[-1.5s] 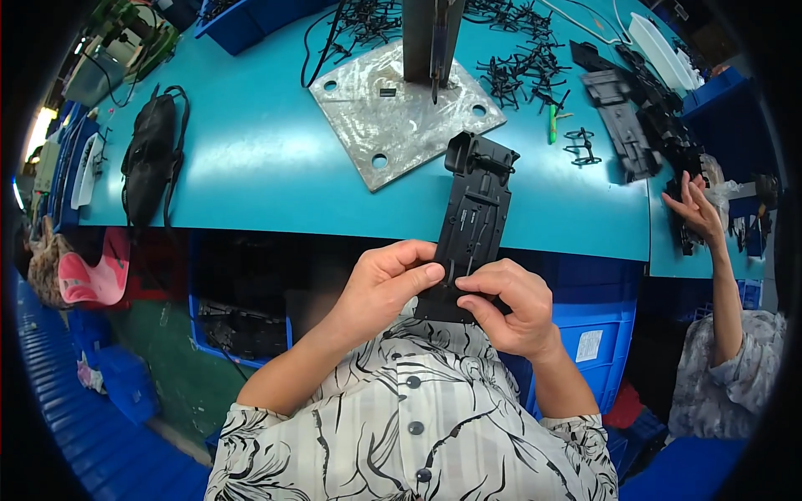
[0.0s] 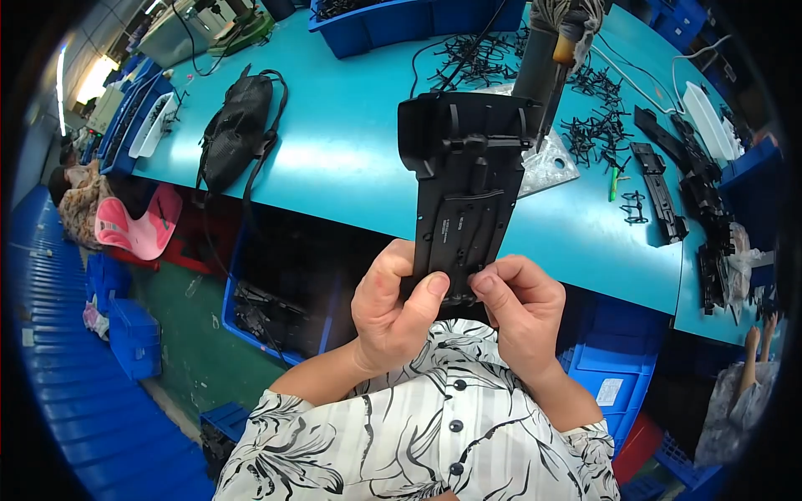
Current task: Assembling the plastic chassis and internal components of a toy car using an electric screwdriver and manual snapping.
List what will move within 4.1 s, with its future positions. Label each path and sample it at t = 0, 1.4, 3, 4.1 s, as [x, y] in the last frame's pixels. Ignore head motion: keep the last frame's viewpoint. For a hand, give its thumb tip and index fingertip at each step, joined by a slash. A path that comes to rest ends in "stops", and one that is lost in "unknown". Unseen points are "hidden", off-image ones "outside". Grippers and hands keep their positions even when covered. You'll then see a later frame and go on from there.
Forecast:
black plastic toy car chassis: [460, 207] [487, 211] [431, 201] [371, 175]
left hand: [437, 279]/[432, 272] [451, 277]/[445, 261] [424, 263]/[412, 244] [374, 245]/[371, 228]
right hand: [481, 275]/[480, 282] [474, 272]/[486, 263] [447, 258]/[459, 259] [411, 243]/[414, 228]

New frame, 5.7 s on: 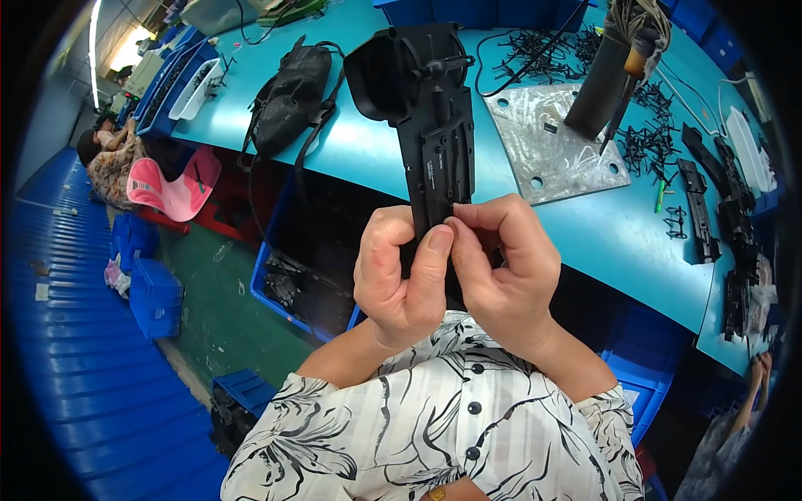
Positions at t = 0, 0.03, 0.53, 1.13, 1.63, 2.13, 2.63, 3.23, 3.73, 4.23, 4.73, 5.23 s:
black plastic toy car chassis: [435, 163] [435, 162] [535, 178] [565, 245] [577, 246] [589, 251] [589, 247] [595, 257] [595, 248] [587, 224] [604, 190] [593, 189]
left hand: [444, 231]/[430, 226] [444, 230]/[430, 225] [484, 248]/[483, 211] [493, 242]/[508, 228] [524, 243]/[534, 237] [549, 260]/[549, 254] [543, 258]/[544, 248] [555, 251]/[558, 253] [548, 225]/[556, 230] [536, 188]/[549, 208] [563, 148]/[572, 168] [537, 143]/[551, 156]
right hand: [459, 222]/[465, 213] [460, 223]/[464, 215] [485, 263]/[497, 227] [555, 285]/[549, 248] [577, 275]/[565, 244] [576, 275]/[566, 255] [577, 268]/[564, 261] [581, 276]/[572, 265] [580, 269]/[575, 250] [574, 247]/[562, 226] [598, 206]/[584, 191] [574, 202]/[565, 192]

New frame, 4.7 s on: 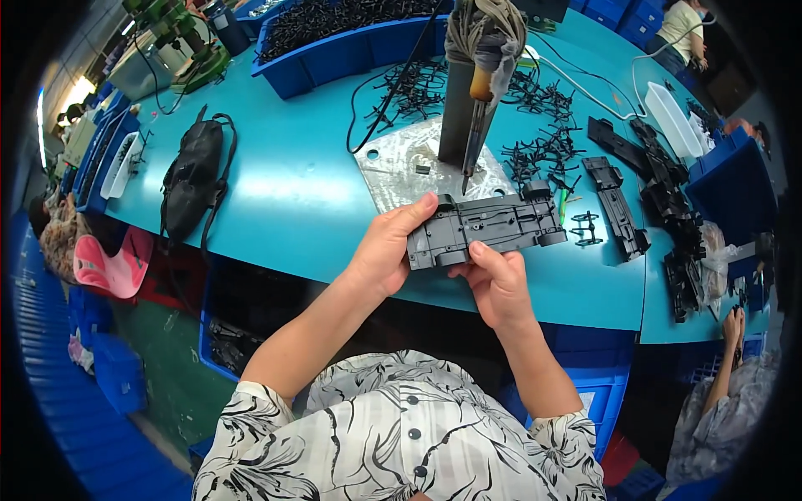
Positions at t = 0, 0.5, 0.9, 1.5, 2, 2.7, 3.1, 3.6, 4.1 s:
left hand: [430, 195]/[447, 212] [407, 194]/[429, 200] [425, 181]/[445, 190] [428, 175]/[452, 188] [427, 177]/[454, 192] [429, 175]/[453, 191] stops
right hand: [478, 246]/[464, 232] [453, 246]/[444, 237] [474, 236]/[470, 215] stops

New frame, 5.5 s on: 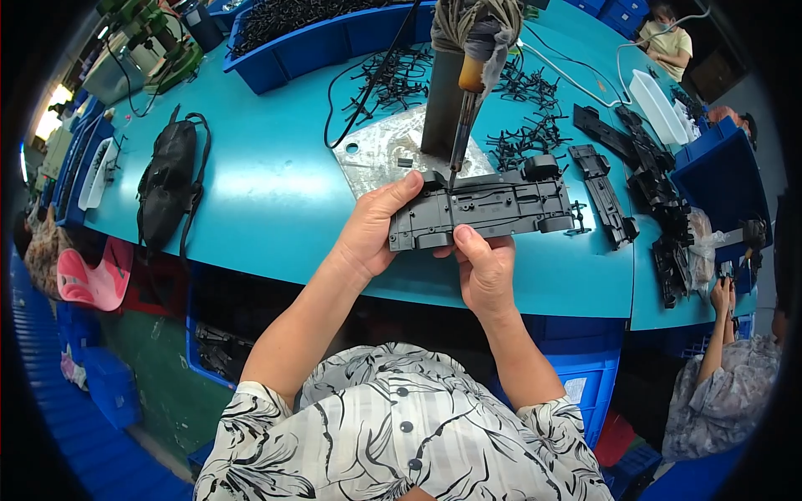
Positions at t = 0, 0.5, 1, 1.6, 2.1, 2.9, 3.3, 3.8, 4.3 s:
black plastic toy car chassis: [481, 208] [474, 203] [472, 191] [470, 190] [469, 190] [468, 189] [469, 189] [471, 185] [470, 180]
left hand: [413, 170]/[435, 187] [406, 165]/[428, 175] [404, 156]/[427, 165] [403, 153]/[425, 167] [402, 151]/[424, 165] [405, 151]/[427, 168] [402, 150]/[423, 163] [408, 149]/[428, 161] [410, 143]/[430, 157]
right hand: [460, 230]/[453, 213] [464, 222]/[454, 218] [465, 211]/[451, 209] [460, 212]/[448, 209] [458, 211]/[445, 209] [454, 210]/[444, 207] [460, 210]/[447, 207] [468, 203]/[449, 203] [469, 198]/[450, 199]

